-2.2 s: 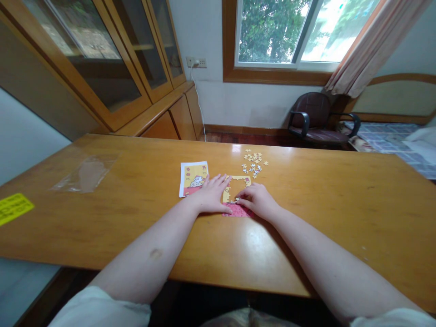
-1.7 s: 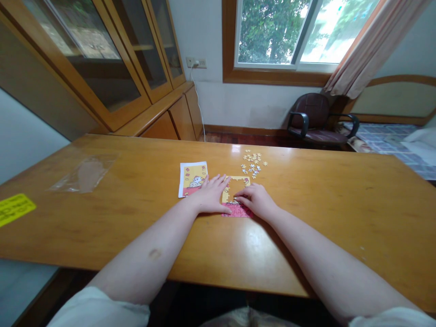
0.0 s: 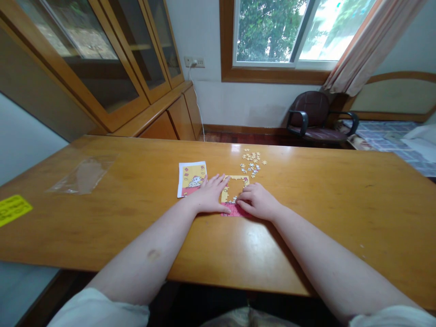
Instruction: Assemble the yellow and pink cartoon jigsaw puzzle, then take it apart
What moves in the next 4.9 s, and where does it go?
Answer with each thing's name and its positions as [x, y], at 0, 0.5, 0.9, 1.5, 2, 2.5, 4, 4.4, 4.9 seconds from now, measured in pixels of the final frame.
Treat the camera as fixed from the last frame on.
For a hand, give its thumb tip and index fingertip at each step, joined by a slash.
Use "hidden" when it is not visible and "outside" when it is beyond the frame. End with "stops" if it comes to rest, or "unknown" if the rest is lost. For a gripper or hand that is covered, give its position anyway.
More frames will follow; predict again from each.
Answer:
white patterned puzzle piece: [253, 174] [253, 174] [256, 179] [259, 181] [253, 187] [241, 199] stops
right hand: [238, 203]/[239, 206] [264, 178]/[261, 175] [256, 179]/[257, 180] [259, 181]/[259, 181] [255, 189]/[255, 189] [242, 203]/[241, 201] [237, 226]/[243, 202] [236, 223]/[243, 200] [235, 221]/[243, 199]

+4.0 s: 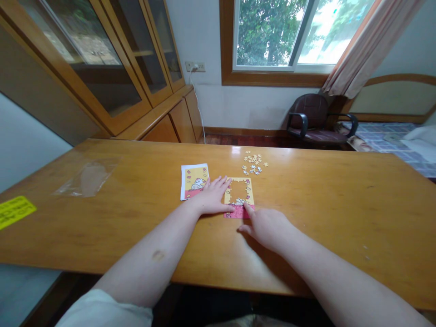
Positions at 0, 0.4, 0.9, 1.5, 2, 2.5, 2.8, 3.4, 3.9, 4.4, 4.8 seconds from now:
white puzzle piece with dark markings: hidden hidden [259, 169] [259, 169] [259, 169] [259, 170] [257, 178] [258, 182] stops
left hand: [235, 211]/[232, 180] [235, 210]/[232, 180] [235, 211]/[232, 179] [236, 211]/[231, 180] [235, 204]/[230, 179] [227, 184]/[227, 182] [225, 183]/[225, 188] stops
right hand: [240, 228]/[245, 203] [239, 224]/[245, 201] [238, 223]/[245, 200] [239, 221]/[248, 201] [240, 211]/[247, 199] [255, 184]/[258, 171] [258, 182]/[256, 177] [261, 181]/[256, 180] [252, 182]/[256, 170] [250, 177]/[253, 169] [263, 172]/[265, 176]

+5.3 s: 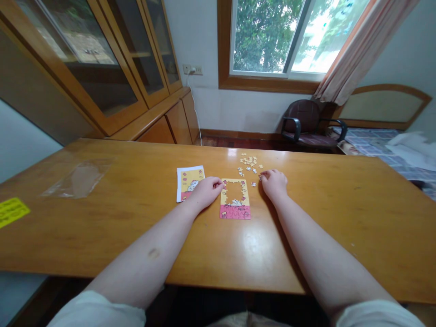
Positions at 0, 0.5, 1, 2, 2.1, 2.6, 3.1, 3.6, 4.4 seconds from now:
mostly yellow puzzle piece: [260, 176] [261, 178] [260, 179] [230, 207] [229, 205] stops
left hand: [223, 185]/[223, 190] [222, 185]/[222, 189] [222, 184]/[222, 189] [222, 184]/[222, 188] [222, 184]/[222, 188] [223, 185]/[223, 189] [222, 185]/[222, 189] [223, 186]/[222, 190] [225, 198]/[224, 196]
right hand: [264, 176]/[260, 175] [264, 178]/[263, 177] [262, 179]/[261, 180] [234, 207]/[233, 209] [234, 207]/[233, 208] [233, 202]/[232, 202] [231, 226]/[234, 205] [228, 222]/[232, 206] [229, 219]/[233, 205]

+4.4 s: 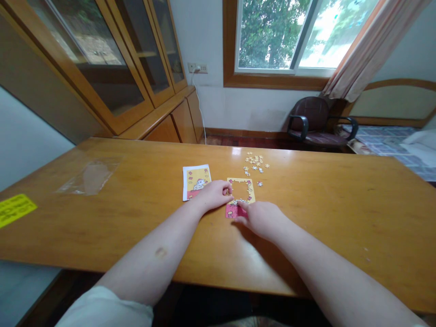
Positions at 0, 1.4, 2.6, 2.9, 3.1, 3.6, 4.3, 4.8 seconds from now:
white puzzle piece with dark lines: [255, 168] [255, 168] [257, 169] [261, 175] [259, 176] [259, 177] [251, 181] [246, 197]
right hand: [235, 219]/[239, 205] [259, 181]/[261, 184] [255, 177]/[256, 170] [261, 176]/[259, 176] [259, 177]/[258, 178] [259, 179]/[258, 178] [253, 185]/[252, 183] [245, 197]/[248, 198]

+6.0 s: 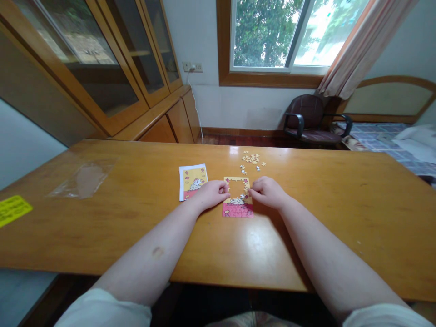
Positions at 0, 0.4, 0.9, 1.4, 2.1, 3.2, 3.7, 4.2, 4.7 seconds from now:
right hand: [247, 191]/[253, 201] [246, 196]/[252, 205] [245, 196]/[250, 204] [243, 197]/[248, 205] [268, 175]/[263, 174] [260, 176]/[260, 175] [261, 175]/[256, 174] [264, 176]/[256, 173] [264, 177]/[262, 177]

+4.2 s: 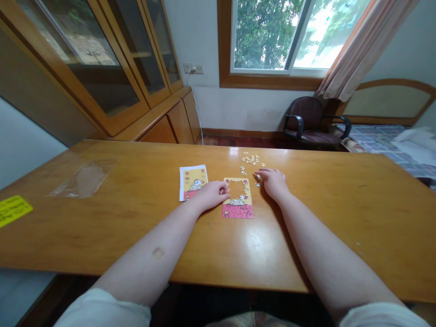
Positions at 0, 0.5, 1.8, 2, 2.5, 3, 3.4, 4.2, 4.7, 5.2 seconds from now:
white puzzle piece with dark lines: [258, 177] [261, 177] [237, 201] stops
left hand: [228, 196]/[224, 196] [229, 196]/[224, 196] [228, 196]/[224, 197] [228, 196]/[224, 197] [229, 197]/[224, 197] [228, 197]/[225, 197] [228, 196]/[225, 197] [233, 200]/[237, 200] [231, 198]/[235, 198] [230, 194]/[232, 194]
right hand: [264, 177]/[256, 174] [263, 178]/[262, 178] [238, 220]/[241, 207] [234, 228]/[240, 203] [232, 223]/[239, 201] [232, 220]/[239, 199] [231, 219]/[239, 199] [231, 215]/[241, 198] [252, 187]/[256, 190] [259, 184]/[261, 185]

